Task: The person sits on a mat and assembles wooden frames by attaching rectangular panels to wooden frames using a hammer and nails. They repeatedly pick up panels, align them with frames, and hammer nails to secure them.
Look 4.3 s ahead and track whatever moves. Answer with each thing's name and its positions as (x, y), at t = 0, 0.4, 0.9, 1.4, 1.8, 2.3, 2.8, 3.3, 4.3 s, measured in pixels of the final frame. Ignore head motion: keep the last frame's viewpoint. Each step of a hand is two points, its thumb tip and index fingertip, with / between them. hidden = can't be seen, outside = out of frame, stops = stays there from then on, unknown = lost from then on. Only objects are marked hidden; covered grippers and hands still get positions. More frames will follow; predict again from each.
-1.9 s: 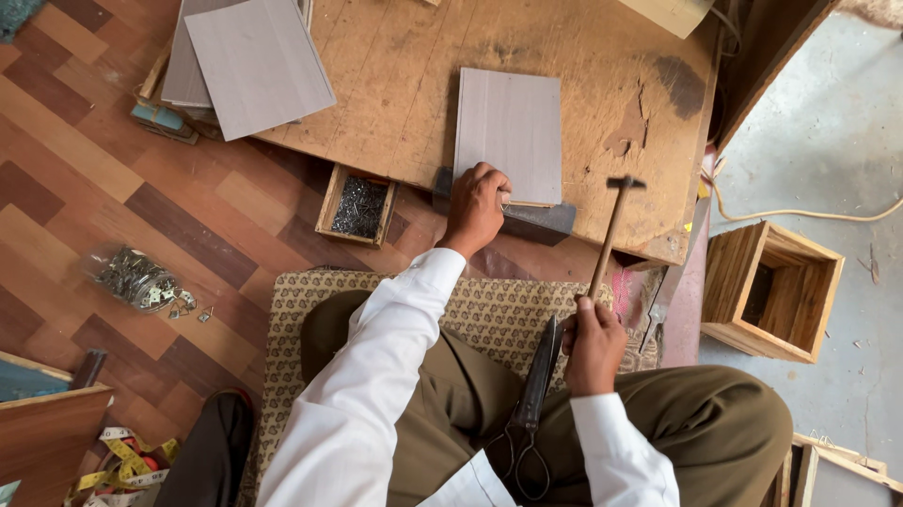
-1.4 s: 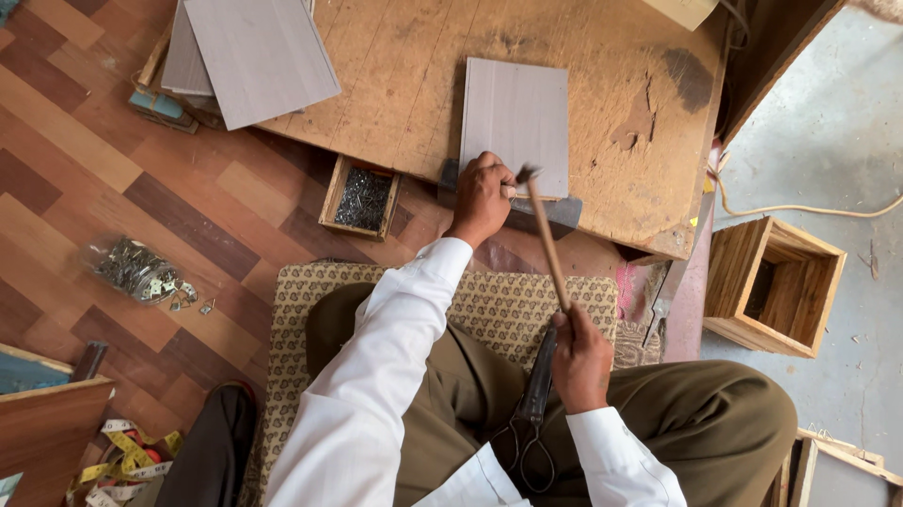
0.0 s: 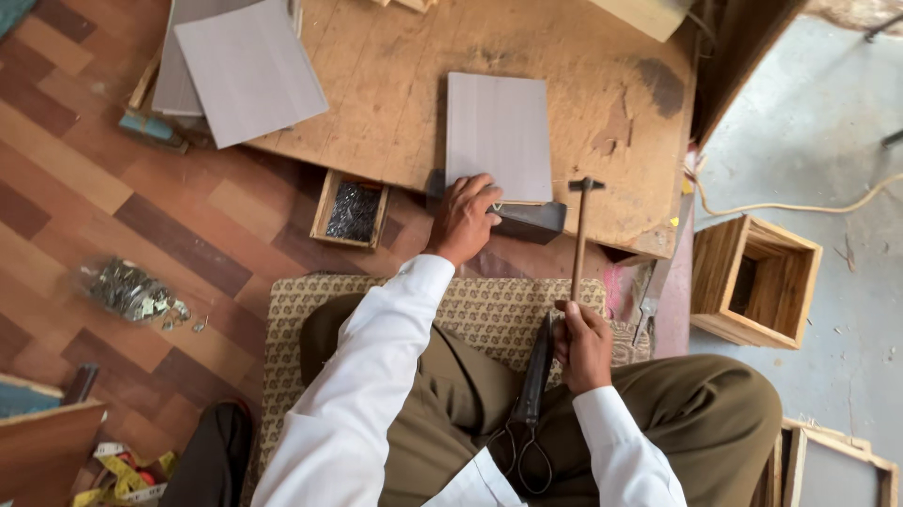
small hammer with wooden handle: (580, 256) (600, 269) (609, 272) (594, 286) stops
wooden frame with gray backing: (498, 138) (515, 149) (566, 156) (533, 178) outside outside stops
open rectangular wooden frame: (770, 280) (770, 280) (770, 280) (770, 280) (770, 280) (770, 280) (795, 291) (743, 169) (539, 169)
left hand: (492, 211)/(494, 195) (536, 230)/(540, 231) (505, 158)/(503, 162) (484, 189)/(483, 181) outside (419, 181)/(419, 178) (426, 178)/(431, 177) (424, 172)/(419, 163) (462, 185)/(467, 167)
right hand: (570, 307)/(556, 306) (628, 326)/(616, 325) (665, 308)/(672, 286) (657, 244)/(625, 243) (624, 230)/(610, 228) (809, 308)/(811, 296) (804, 319)/(801, 313) (858, 241)/(856, 221) (592, 241)/(588, 231)

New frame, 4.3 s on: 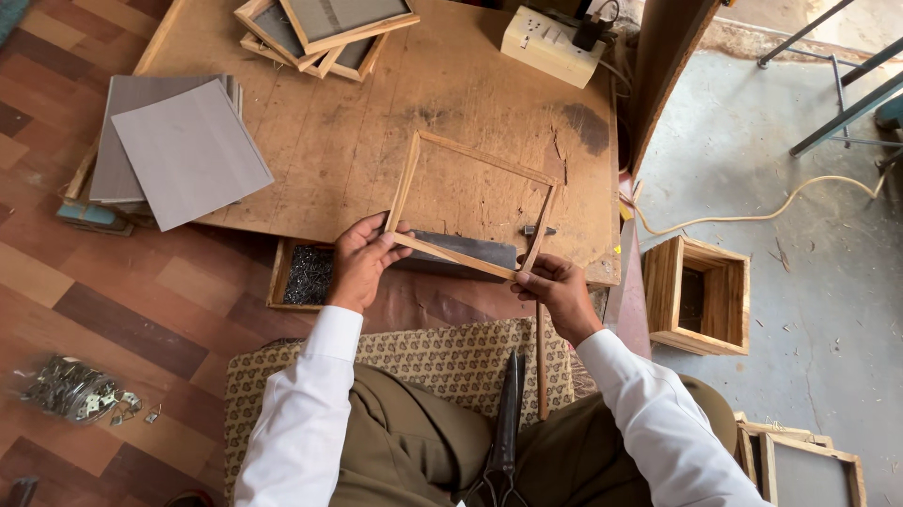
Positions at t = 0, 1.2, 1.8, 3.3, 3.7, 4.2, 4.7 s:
open rectangular wooden frame: (473, 206) (439, 212) (438, 216) (445, 212) (445, 210) (435, 193) (448, 207)
gray rectangular panel: (192, 154) (192, 154) (308, 104) (440, 207) (442, 205) (458, 246) (451, 205)
left hand: (390, 233)/(395, 214) (304, 203)/(295, 202) (315, 200)/(313, 193) (390, 251)/(385, 227) (393, 251)/(384, 225) (391, 214)/(364, 177) (409, 253)/(380, 211)
right hand: (523, 272)/(520, 263) (505, 254)/(514, 239) (531, 241)/(533, 230) (508, 257)/(506, 249) (508, 256)/(507, 247) (528, 231)/(565, 189) (520, 236)/(521, 218)

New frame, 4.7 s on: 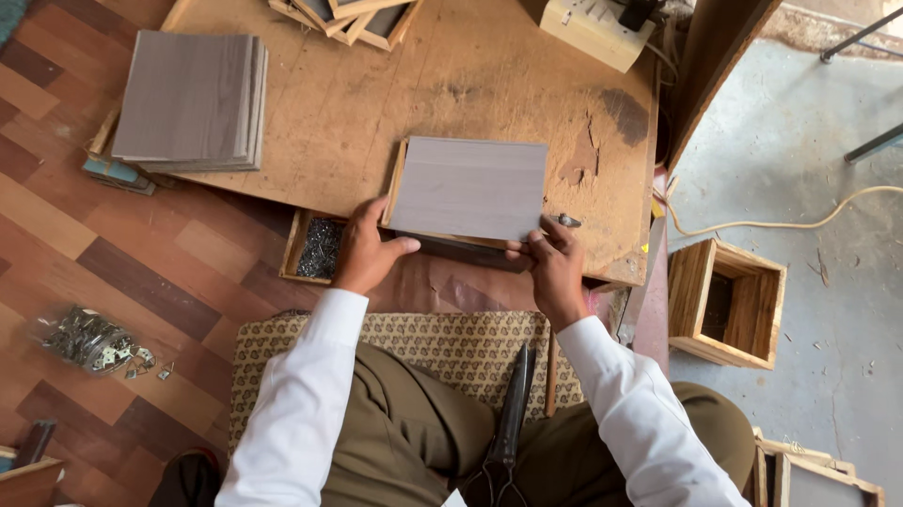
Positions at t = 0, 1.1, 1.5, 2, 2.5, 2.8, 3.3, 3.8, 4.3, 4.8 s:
small hammer with wooden handle: (553, 327) (553, 327) (553, 327) (553, 327) (553, 327) (553, 327) (553, 327) (553, 327) (552, 313) (523, 294)
gray rectangular panel: (468, 189) (454, 191) (464, 192) (464, 193) (458, 192) (452, 184) (449, 190) (440, 183) (433, 186) (428, 185)
left hand: (414, 238)/(387, 192) (386, 233)/(384, 226) (400, 235)/(391, 226) (400, 236)/(391, 226) (332, 270)/(340, 257) (337, 262)/(345, 253) (348, 236)/(341, 238) (484, 230)/(486, 231) (481, 236)/(481, 235) (477, 236)/(480, 237)
right hand: (534, 229)/(537, 210) (514, 245)/(514, 233) (525, 241)/(523, 235) (527, 246)/(525, 239) (524, 247)/(521, 239) (512, 239)/(510, 234) (512, 243)/(511, 238) (504, 243)/(503, 234) (550, 344)/(532, 344) (531, 361)/(540, 344)

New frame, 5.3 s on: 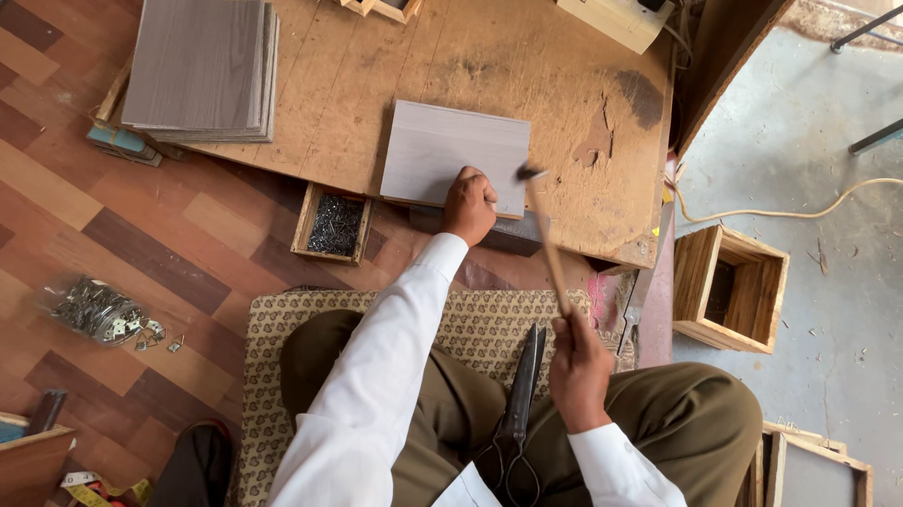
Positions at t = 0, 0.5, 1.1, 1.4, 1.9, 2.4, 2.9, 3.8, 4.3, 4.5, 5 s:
small hammer with wooden handle: (550, 253) (548, 248) (535, 270) (539, 279) (517, 272) stops
gray rectangular panel: (456, 158) (455, 157) (455, 154) (461, 160) (505, 163) stops
left hand: (487, 200)/(486, 201) (485, 202)/(484, 202) (486, 205)/(489, 200) (414, 202)/(412, 187) (456, 218)/(455, 207) (449, 219)/(449, 210) (351, 245)/(357, 228) (358, 208)/(364, 202) (394, 204)/(395, 195) (427, 204)/(429, 199) (465, 209)/(467, 211)
right hand: (557, 320)/(562, 307) (560, 321)/(571, 305) (546, 326)/(548, 323) (545, 333)/(552, 325) (528, 323)/(534, 315) (529, 325)/(533, 318) (532, 323)/(534, 316) (534, 328)/(536, 326) (531, 324)/(534, 319) stops

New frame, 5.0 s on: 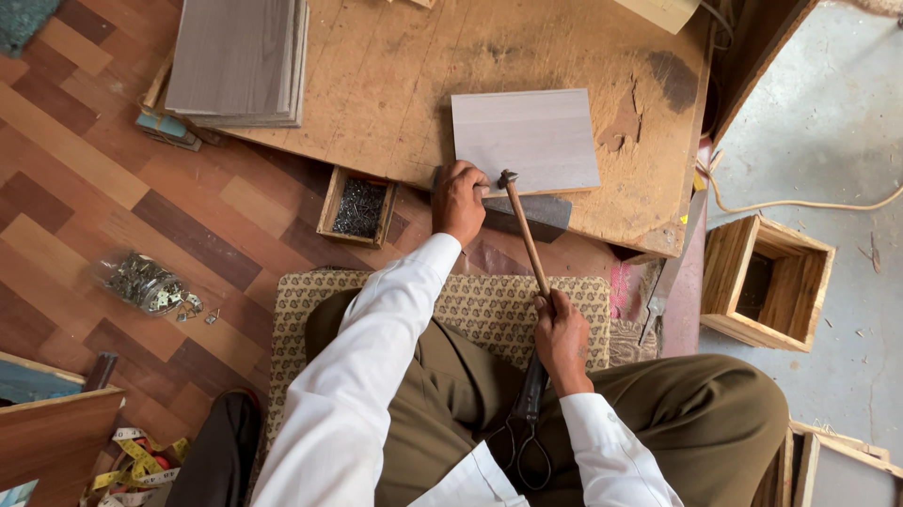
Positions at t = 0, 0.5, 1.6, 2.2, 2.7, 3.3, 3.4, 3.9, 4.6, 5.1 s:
small hammer with wooden handle: (531, 245) (522, 249) (547, 233) (558, 243) (595, 275) stops
gray rectangular panel: (525, 142) (519, 144) (516, 140) (513, 143) (536, 177) (497, 187) (502, 178) (499, 163) (485, 153) (491, 154)
left hand: (480, 188)/(481, 190) (479, 192)/(479, 192) (464, 191)/(467, 169) (458, 190)/(463, 170) (495, 239)/(487, 225) (411, 176)/(397, 163) (419, 181)/(411, 170) (428, 182)/(423, 181) (414, 179)/(410, 174) (373, 206)/(370, 202)
right hand: (540, 299)/(546, 295) (536, 305)/(545, 291) (548, 298)/(559, 281) (558, 305)/(554, 301) (562, 286)/(581, 272) (611, 214)/(611, 200) (610, 215)/(614, 197) (551, 223)/(559, 216) (543, 201)/(555, 191) (550, 204)/(559, 200)

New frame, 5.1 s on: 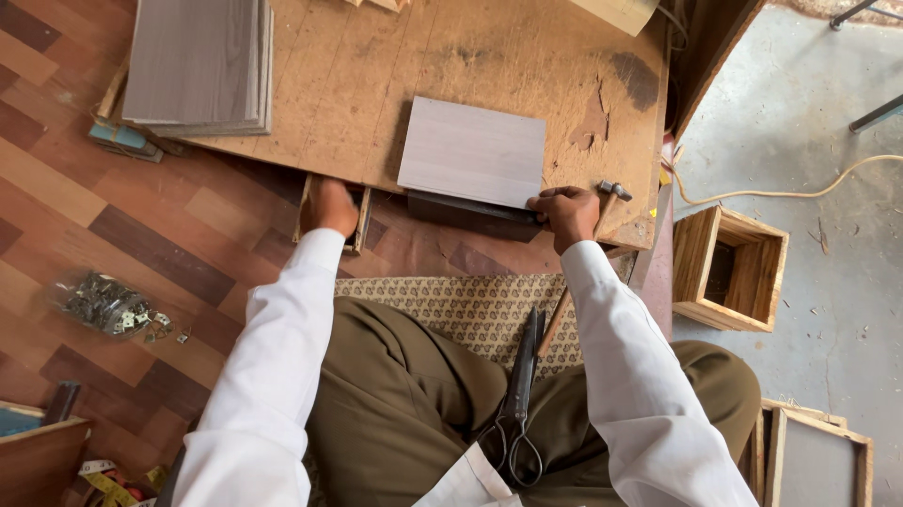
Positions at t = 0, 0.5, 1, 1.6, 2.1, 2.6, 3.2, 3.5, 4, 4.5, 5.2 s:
small hammer with wooden handle: (578, 268) (578, 268) (578, 268) (578, 268) (593, 268) (591, 268) (556, 270) (554, 273) (560, 256) (542, 260) (548, 265)
left hand: (355, 209)/(352, 205) (346, 218)/(352, 214) (493, 191)/(497, 189) (516, 197)/(521, 198) (521, 201)/(521, 203) (516, 200)/(522, 202) (517, 204)/(519, 206) (513, 201)/(517, 204) (504, 202)/(518, 175) (498, 200)/(509, 171) (500, 204)/(511, 172)
right hand: (533, 200)/(541, 195) (532, 202)/(541, 200) (534, 204)/(544, 202) (582, 250)/(608, 244) (582, 294)/(567, 295) (577, 297)/(565, 295) (562, 330)/(573, 312) (561, 331)/(565, 314) (568, 323)/(577, 306) (553, 321)/(557, 307) (554, 321)/(562, 314)

